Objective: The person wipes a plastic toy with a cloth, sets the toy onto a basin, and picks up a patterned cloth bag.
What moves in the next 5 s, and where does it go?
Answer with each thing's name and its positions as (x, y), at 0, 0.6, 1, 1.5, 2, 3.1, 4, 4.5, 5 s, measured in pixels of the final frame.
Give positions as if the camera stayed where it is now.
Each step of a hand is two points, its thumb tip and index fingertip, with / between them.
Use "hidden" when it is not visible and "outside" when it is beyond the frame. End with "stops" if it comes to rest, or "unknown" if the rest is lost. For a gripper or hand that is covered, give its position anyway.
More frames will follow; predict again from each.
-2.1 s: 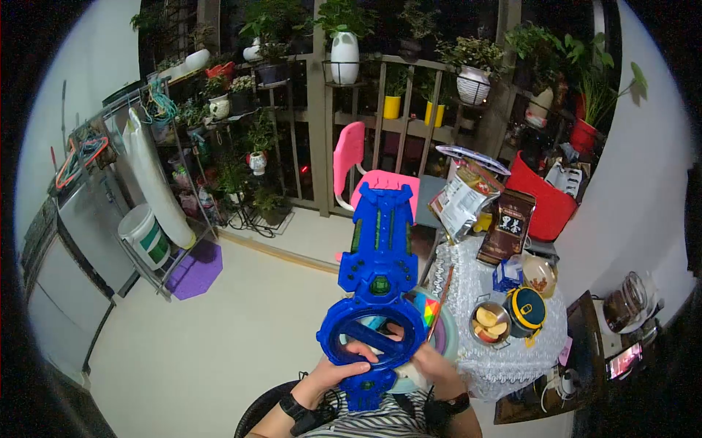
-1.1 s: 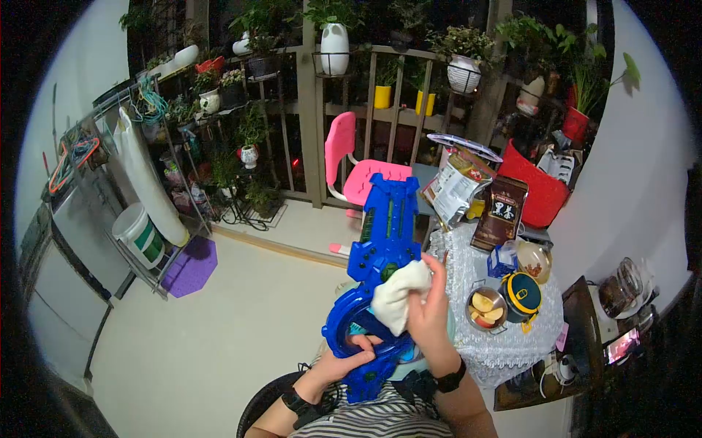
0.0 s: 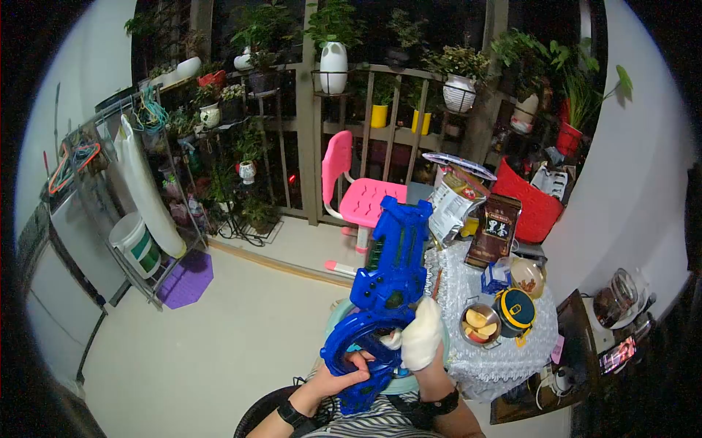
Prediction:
blue plastic toy with ring handle: (387, 304) (371, 303) (372, 311) (364, 305) (360, 311) (334, 303) (346, 305) stops
white cloth: (419, 334) (398, 350) (437, 340) (389, 348) (426, 317) (387, 355) (398, 329) (398, 312) (398, 339)
left hand: (368, 375)/(363, 372) (359, 373)/(355, 372) (358, 375)/(355, 372) (331, 345)/(342, 335) (317, 343)/(336, 333) (300, 324)/(318, 339) (308, 327)/(322, 343) stops
right hand: (413, 316)/(411, 308) (410, 331)/(403, 323) (403, 333)/(413, 313) (400, 332)/(394, 326) (437, 299)/(425, 284) (382, 357)/(381, 340) (383, 345)/(387, 320) (386, 333)/(391, 307) (389, 348)/(389, 327)

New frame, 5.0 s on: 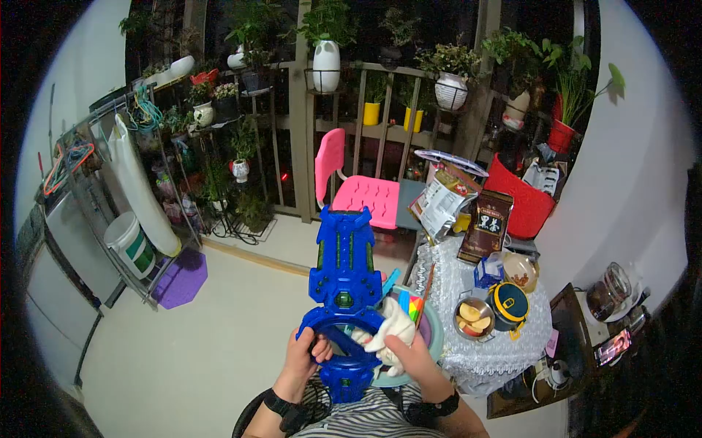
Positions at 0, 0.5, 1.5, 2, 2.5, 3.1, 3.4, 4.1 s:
blue plastic toy with ring handle: (343, 302) (343, 306) (349, 304) (353, 310) (355, 305) (375, 321) (364, 312) (346, 302)
white cloth: (393, 332) (386, 313) (387, 325) (386, 316) (397, 327) (439, 253) (420, 284) (399, 332)
left hand: (304, 324)/(321, 338) (303, 329)/(319, 344) (312, 328)/(324, 340) (315, 332)/(323, 342) (315, 326)/(327, 340) (324, 344)/(336, 346) (322, 336)/(332, 342) (304, 322)/(321, 336)
right hand: (384, 340)/(383, 320) (371, 330)/(377, 304) (374, 333)/(380, 318) (372, 330)/(373, 313) (388, 328)/(388, 312) (419, 281)/(424, 246) (386, 299)/(404, 280) (377, 353)/(381, 328)

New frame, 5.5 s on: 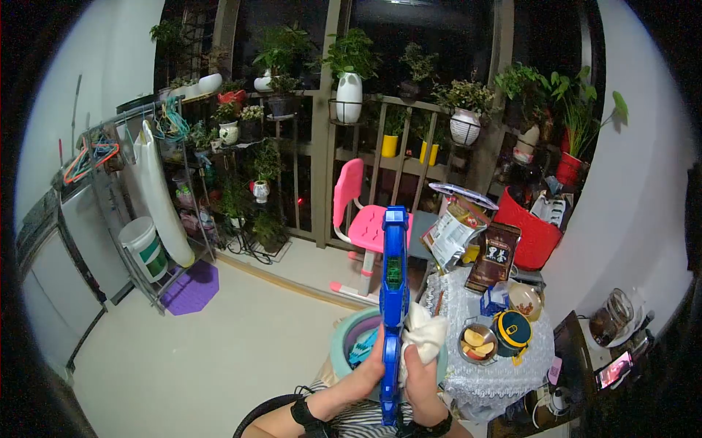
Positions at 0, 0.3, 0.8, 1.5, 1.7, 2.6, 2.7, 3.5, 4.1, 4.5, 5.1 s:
blue plastic toy with ring handle: (394, 309) (399, 310) (384, 291) (382, 319) (375, 315) (403, 328) (395, 327) (377, 323) (374, 323) (371, 316) (415, 337)
white cloth: (422, 334) (429, 340) (477, 311) (422, 308) (412, 328) (448, 304) (435, 322) (441, 337) (415, 351) (438, 344) (426, 260)
left hand: (381, 358)/(379, 324) (410, 397)/(403, 338) (352, 342)/(388, 316) (344, 362)/(378, 350) (339, 355)/(369, 349) (360, 370)/(389, 366) (352, 369)/(383, 366) (335, 367)/(370, 365) (335, 362)/(366, 361) (333, 357)/(365, 356) (382, 376)/(403, 374)
right hand: (406, 348)/(411, 327) (406, 355)/(412, 336) (482, 328)/(484, 303) (404, 310)/(409, 303) (398, 339)/(403, 333) (425, 309)/(429, 298) (417, 327)/(420, 321) (435, 344)/(436, 328) (402, 349)/(404, 340) (448, 326)/(442, 325) (427, 259)/(435, 245)

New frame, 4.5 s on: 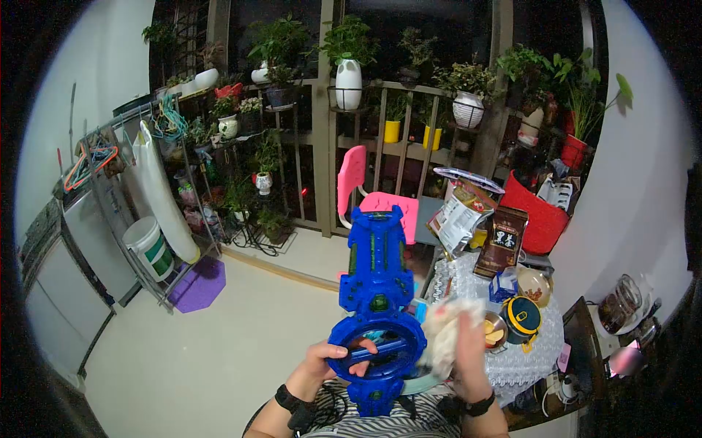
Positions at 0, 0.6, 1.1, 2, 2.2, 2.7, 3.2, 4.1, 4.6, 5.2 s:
blue plastic toy with ring handle: (378, 307) (424, 328) (430, 319) (439, 323) (440, 325) (418, 320) (388, 296) (416, 297) (412, 297) (391, 316)
white cloth: (448, 334) (434, 248) (473, 237) (496, 303) (498, 314) (458, 318) (455, 323) (378, 344) (290, 290) (349, 299)
left hand: (340, 351)/(374, 348) (391, 370)/(413, 366) (392, 369)/(414, 364) (391, 373)/(414, 369) (386, 378)/(411, 371) (374, 368)/(398, 364) (358, 335)/(385, 338) (362, 348)/(365, 326) (280, 289)/(284, 271) (347, 304)/(353, 321)
right hand: (458, 315)/(452, 314) (435, 247)/(443, 232) (500, 214)/(480, 211) (513, 263)/(494, 267) (503, 287)/(489, 291) (436, 322)/(440, 323) (426, 342)/(426, 333) (426, 332)/(421, 325) (425, 339)/(416, 349) (409, 358)/(404, 361)

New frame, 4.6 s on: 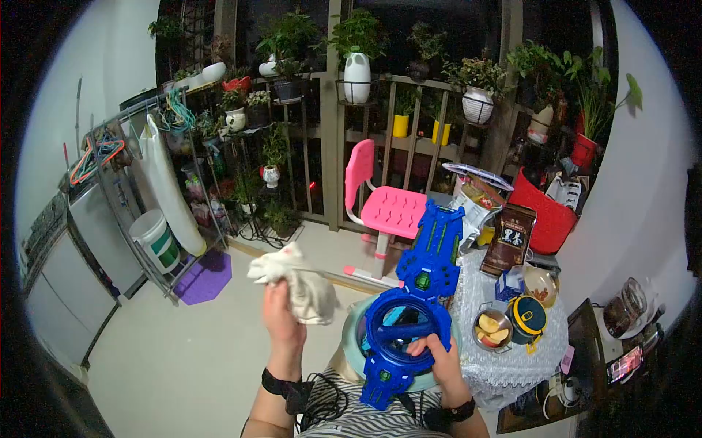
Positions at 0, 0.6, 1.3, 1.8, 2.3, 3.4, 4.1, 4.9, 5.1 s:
blue plastic toy with ring handle: (418, 293) (395, 313) (460, 318) (424, 308) (401, 308) (434, 309) (423, 313) (413, 311) (438, 308)
white cloth: (294, 284) (353, 295) (381, 350) (396, 306) (354, 310) (367, 342) (380, 298) (349, 334) (374, 351)
left hand: (284, 283)/(288, 265) (351, 300)/(357, 316) (379, 347)/(380, 343) (393, 308)/(391, 301) (359, 307)/(367, 304) (380, 352)/(382, 341) (382, 308)/(391, 291) (359, 344)/(365, 333) (378, 359)/(383, 342)
right hand: (429, 336)/(420, 347) (413, 356)/(407, 358) (473, 351)/(456, 357) (440, 350)/(426, 361) (427, 349)/(414, 359) (445, 348)/(445, 335) (436, 337)/(435, 328) (428, 334)/(425, 332) (452, 328)/(449, 326)

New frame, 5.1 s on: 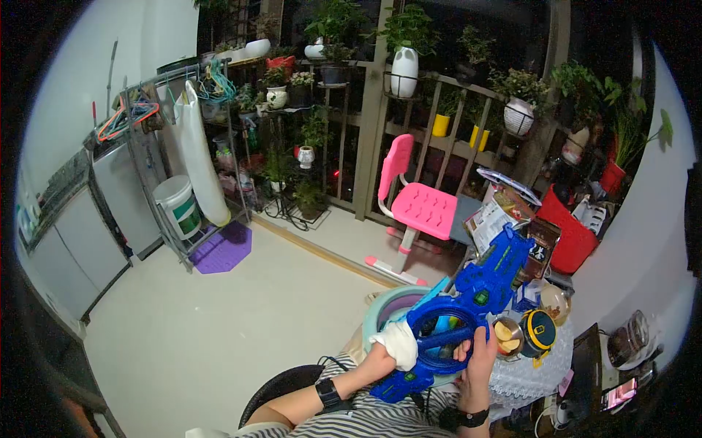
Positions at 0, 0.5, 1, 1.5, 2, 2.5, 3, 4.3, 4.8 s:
blue plastic toy with ring handle: (466, 307) (459, 301) (441, 299) (427, 301) (466, 305) (439, 300) (429, 293) (436, 293) (427, 294)
white cloth: (397, 342) (385, 339) (401, 282) (382, 303) (389, 327) (388, 319) (382, 316) (388, 315) (383, 319)
apple slice with red peel: (502, 348) (502, 348) (502, 348) (502, 348) (502, 348) (502, 348) (502, 348) (524, 322) hidden
left hand: (400, 350)/(407, 334) (395, 344)/(400, 338) (411, 308)/(419, 295) (395, 314)/(401, 304) (394, 333)/(398, 322) (398, 324)/(401, 317) (392, 315)/(396, 310) (404, 317)/(400, 317) (393, 316)/(396, 316)
right hand: (477, 328)/(474, 325) (470, 324)/(466, 320) (453, 326)/(451, 325) (440, 327)/(439, 327) (474, 325)/(469, 321) (455, 334)/(451, 325) (525, 346)/(531, 343) (534, 325)/(526, 319) (520, 369)/(486, 390)

